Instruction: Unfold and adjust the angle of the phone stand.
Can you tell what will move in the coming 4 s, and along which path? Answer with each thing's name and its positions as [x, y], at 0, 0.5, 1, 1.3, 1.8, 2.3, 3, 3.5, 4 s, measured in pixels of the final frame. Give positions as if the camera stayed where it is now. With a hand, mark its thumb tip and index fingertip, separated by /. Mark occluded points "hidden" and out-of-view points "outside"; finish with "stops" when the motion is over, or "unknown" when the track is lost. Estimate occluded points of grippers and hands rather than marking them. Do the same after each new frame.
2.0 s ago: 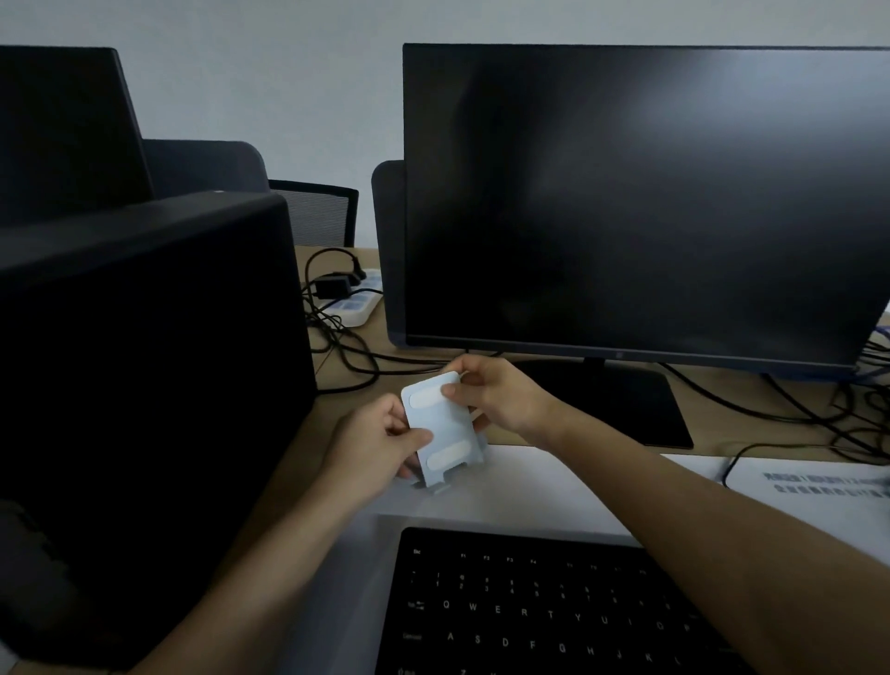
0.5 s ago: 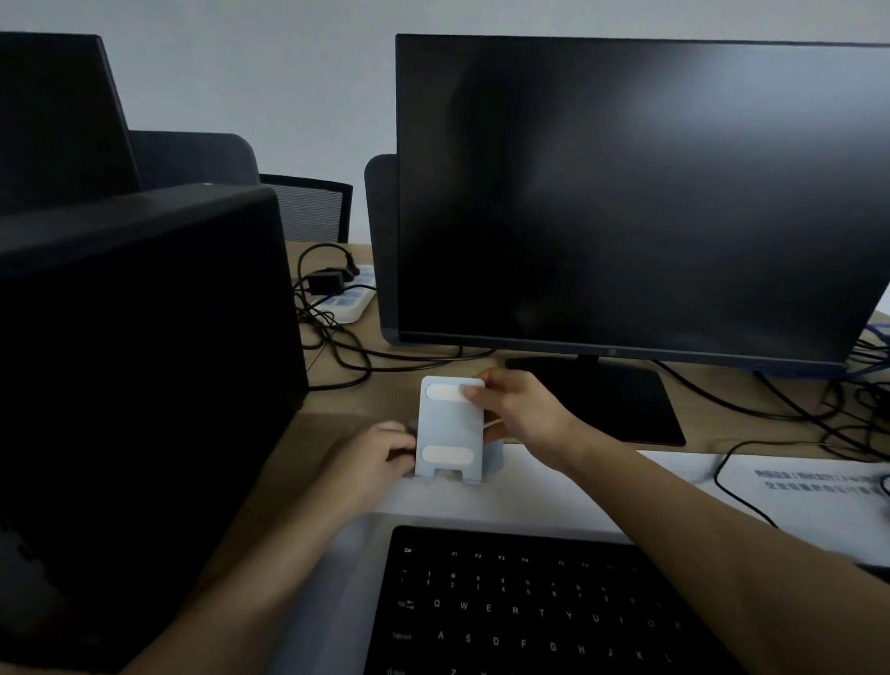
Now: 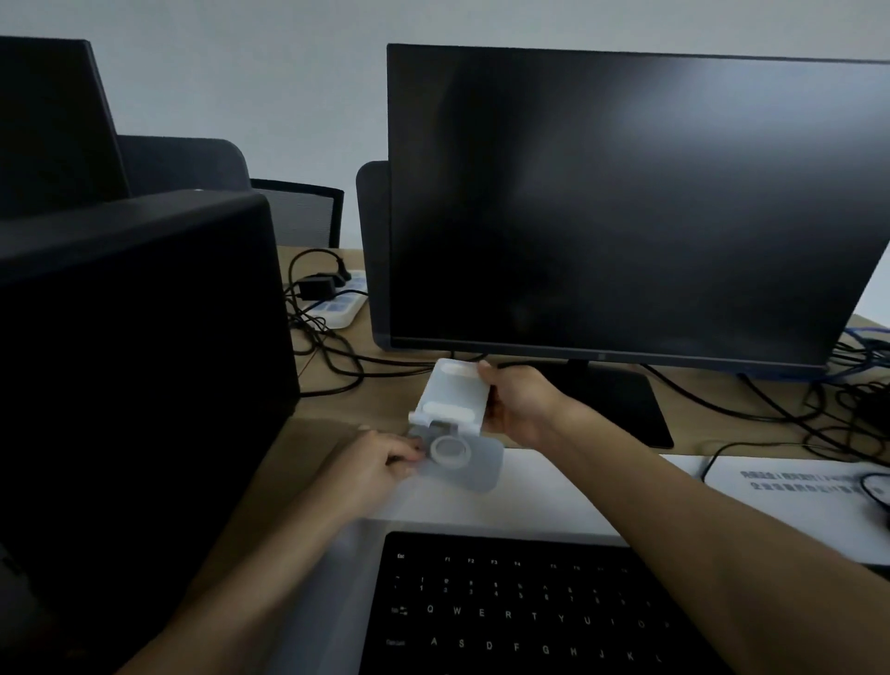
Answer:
light blue folding phone stand: [455, 422] [458, 420] [458, 419] [458, 419] [458, 420] [458, 418] [449, 424] [435, 425] [434, 425]
left hand: [416, 466]/[426, 455] [460, 454]/[431, 443] [470, 424]/[458, 439] [463, 427]/[460, 434] [482, 454]/[463, 427] [480, 454]/[456, 441] [481, 468]/[452, 438] [463, 471]/[446, 434] [462, 470]/[453, 423]
right hand: [476, 366]/[462, 376] [471, 369]/[469, 386] [472, 366]/[468, 380] [473, 374]/[471, 383] [455, 383]/[456, 386] [453, 376]/[472, 394] [419, 410]/[447, 398] [439, 430]/[394, 361] [418, 368]/[415, 330]

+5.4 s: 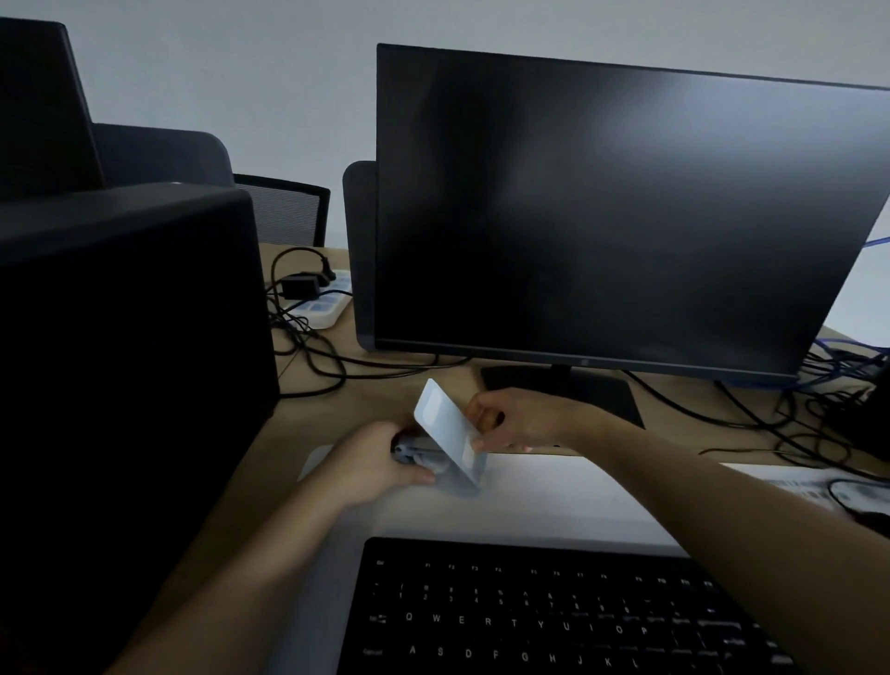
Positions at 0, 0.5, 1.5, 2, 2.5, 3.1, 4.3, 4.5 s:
light blue folding phone stand: [444, 440] [448, 441] [399, 408] [387, 414] [388, 415] [388, 414] [361, 429] [358, 428]
left hand: [439, 479]/[430, 453] [432, 472]/[425, 454] [373, 384]/[378, 368] [368, 389]/[379, 372] [366, 391]/[372, 376] [373, 396]/[375, 378] [342, 412]/[343, 398] [339, 413]/[339, 397]
right hand: [471, 443]/[464, 424] [467, 405]/[457, 398] [405, 367]/[412, 375] [393, 379]/[402, 382] [394, 382]/[404, 382] [411, 407]/[408, 400] [390, 417]/[382, 412] [387, 415]/[380, 410]

